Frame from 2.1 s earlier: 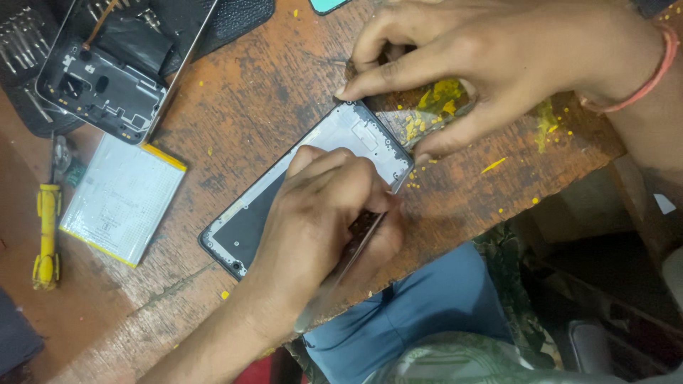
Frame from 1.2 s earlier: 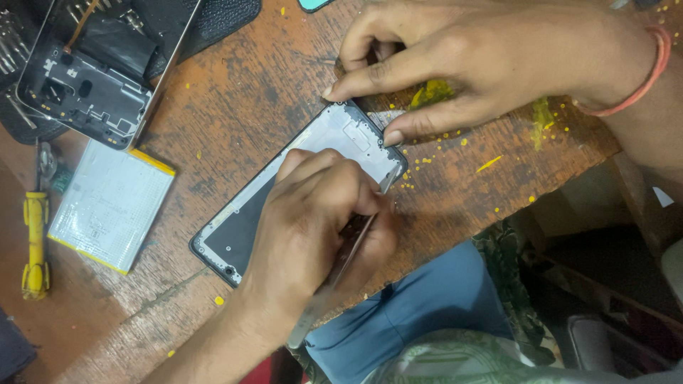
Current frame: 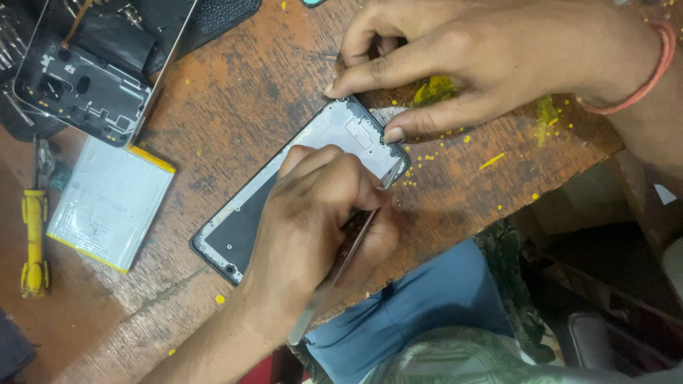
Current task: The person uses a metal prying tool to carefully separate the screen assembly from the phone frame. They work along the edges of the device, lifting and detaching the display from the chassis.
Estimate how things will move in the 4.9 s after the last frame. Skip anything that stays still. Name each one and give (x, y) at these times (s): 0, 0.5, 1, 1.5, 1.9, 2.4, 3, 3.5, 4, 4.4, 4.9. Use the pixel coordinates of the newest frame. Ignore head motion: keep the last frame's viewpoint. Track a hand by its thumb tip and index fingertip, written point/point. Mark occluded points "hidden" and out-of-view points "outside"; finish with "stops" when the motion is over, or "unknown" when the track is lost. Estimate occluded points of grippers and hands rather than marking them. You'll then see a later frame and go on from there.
metal tweezers: (345, 260) (344, 263) (340, 265) (342, 263) (342, 263) (342, 266) (343, 264) (338, 264) (336, 261) (331, 258) (332, 253)
left hand: (388, 218)/(368, 211) (390, 219)/(371, 210) (383, 219)/(363, 215) (386, 218)/(367, 211) (385, 221)/(364, 213) (389, 217)/(368, 212) (385, 227)/(364, 225) (384, 225)/(366, 222) (385, 221)/(359, 217) stops
right hand: (399, 139)/(339, 93) (388, 142)/(319, 97) (393, 143)/(326, 96) (398, 139)/(335, 90) (401, 140)/(338, 91) (402, 142)/(341, 90) (394, 143)/(331, 94) (398, 138)/(338, 90) stops

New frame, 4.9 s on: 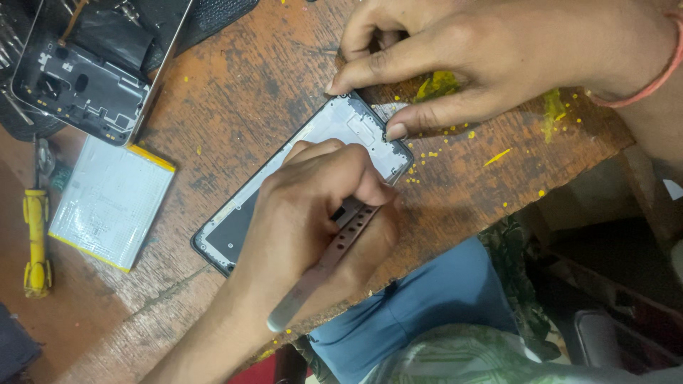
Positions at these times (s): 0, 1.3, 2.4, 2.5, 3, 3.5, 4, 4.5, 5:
metal tweezers: (335, 251) (338, 252) (350, 263) (350, 258) (343, 264) (341, 259) (339, 261) (339, 265) (303, 252)
left hand: (379, 218)/(363, 218) (387, 219)/(373, 216) (393, 218)/(381, 208) (391, 218)/(378, 210) (392, 219)/(371, 219) (399, 215)/(369, 222) (394, 222)/(367, 225) (389, 220)/(365, 220) (376, 222)/(358, 216)
right hand: (406, 136)/(340, 86) (402, 141)/(346, 92) (404, 141)/(347, 92) (403, 141)/(348, 93) (405, 143)/(348, 92) (409, 140)/(345, 90) (411, 143)/(348, 92) (400, 146)/(344, 99) (405, 142)/(344, 92)

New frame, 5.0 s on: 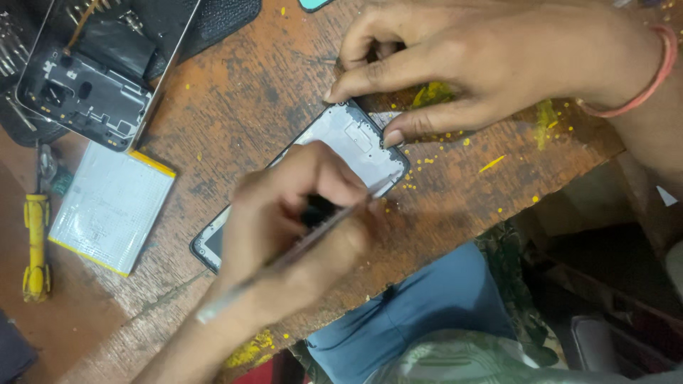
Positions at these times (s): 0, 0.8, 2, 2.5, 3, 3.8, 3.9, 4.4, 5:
phone frame with silver and black plate: (300, 196) (329, 215) (314, 240) (324, 217) (321, 204) (300, 197) (304, 200) (300, 197) (300, 190)
metal tweezers: (296, 250) (258, 273) (231, 342) (254, 246) (255, 290) (340, 237) (344, 230) (349, 229) (347, 224)
left hand: (367, 221)/(349, 215) (339, 287)/(267, 206) (325, 300)/(275, 242) (321, 252)/(280, 171) (335, 203)/(310, 149) (373, 180)/(349, 181) (374, 184)/(351, 181) (381, 182)/(357, 182) (384, 181)/(359, 173)
right hand: (399, 143)/(339, 95) (412, 188)/(406, 156) (441, 192)/(411, 127) (407, 178)/(404, 141) (416, 170)/(369, 107) (414, 136)/(306, 88) (413, 136)/(308, 92) (374, 107)/(312, 87) (373, 103)/(317, 81)

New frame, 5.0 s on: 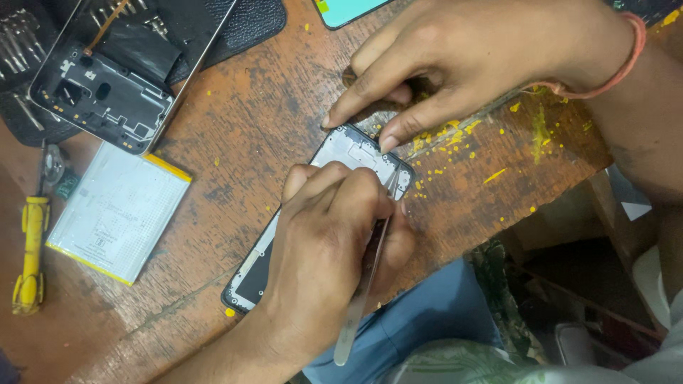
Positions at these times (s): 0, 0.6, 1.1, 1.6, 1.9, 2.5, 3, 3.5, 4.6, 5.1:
phone frame with silver and black plate: (318, 227) (318, 229) (319, 229) (319, 225) (320, 226) (322, 230) (331, 259) (345, 287) (354, 226) (356, 231)
metal tweezers: (370, 267) (368, 273) (366, 276) (360, 273) (359, 273) (343, 278) (299, 314) outside (273, 275) (260, 258)
left hand: (405, 225)/(386, 218) (406, 224)/(385, 227) (400, 235)/(382, 230) (399, 236)/(379, 229) (400, 234)/(380, 227) (397, 227)/(376, 231) (361, 326)/(294, 236) (389, 355)/(294, 350) (302, 214)/(273, 215) (287, 201)/(260, 207)
right hand: (394, 149)/(341, 124) (390, 158)/(337, 127) (390, 157)/(339, 127) (392, 149)/(339, 122) (392, 151)/(340, 121) (394, 156)/(340, 127) (409, 170)/(368, 124) (402, 244)/(367, 177) (399, 221)/(292, 137) (402, 213)/(363, 159)

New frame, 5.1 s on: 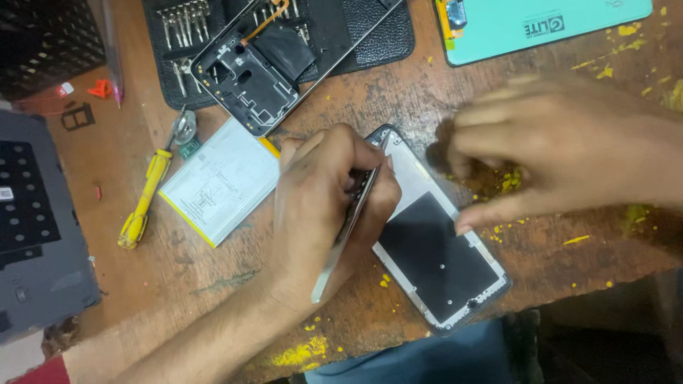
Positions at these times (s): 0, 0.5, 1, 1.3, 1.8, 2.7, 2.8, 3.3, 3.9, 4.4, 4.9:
left hand: (392, 177)/(369, 174) (392, 176)/(373, 170) (392, 181)/(376, 174) (391, 178)/(375, 172) (389, 173)/(374, 167) (390, 182)/(375, 170) (392, 180)/(374, 170) (394, 183)/(380, 177) (393, 183)/(381, 174) (393, 185)/(380, 176) (396, 189)/(382, 182)
right hand: (474, 227)/(451, 165) (483, 267)/(415, 184) (484, 265)/(415, 186) (485, 267)/(415, 187) (482, 266)/(416, 186) (482, 268)/(416, 191) (482, 268)/(415, 191) (483, 268)/(417, 192) (483, 268)/(418, 193) (480, 269)/(412, 192) (482, 270)/(418, 195)

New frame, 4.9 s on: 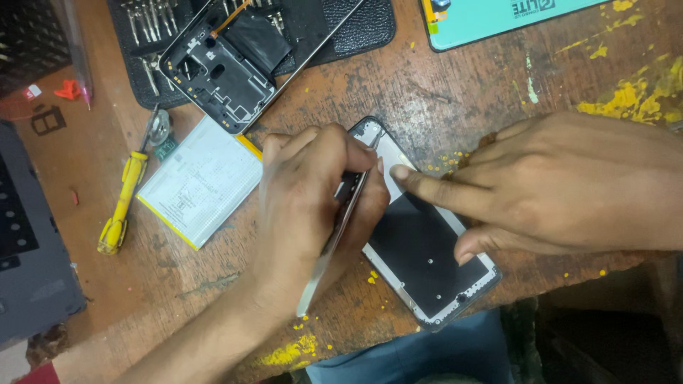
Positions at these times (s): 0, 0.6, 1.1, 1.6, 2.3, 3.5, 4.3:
metal tweezers: (338, 226) (337, 232) (336, 228) (336, 236) (337, 234) (339, 244) (337, 247)
left hand: (382, 183)/(365, 178) (382, 186)/(372, 181) (381, 181)/(365, 179) (381, 188)/(368, 181) (383, 190)/(368, 182) (383, 197)/(368, 188) (383, 201)/(369, 195)

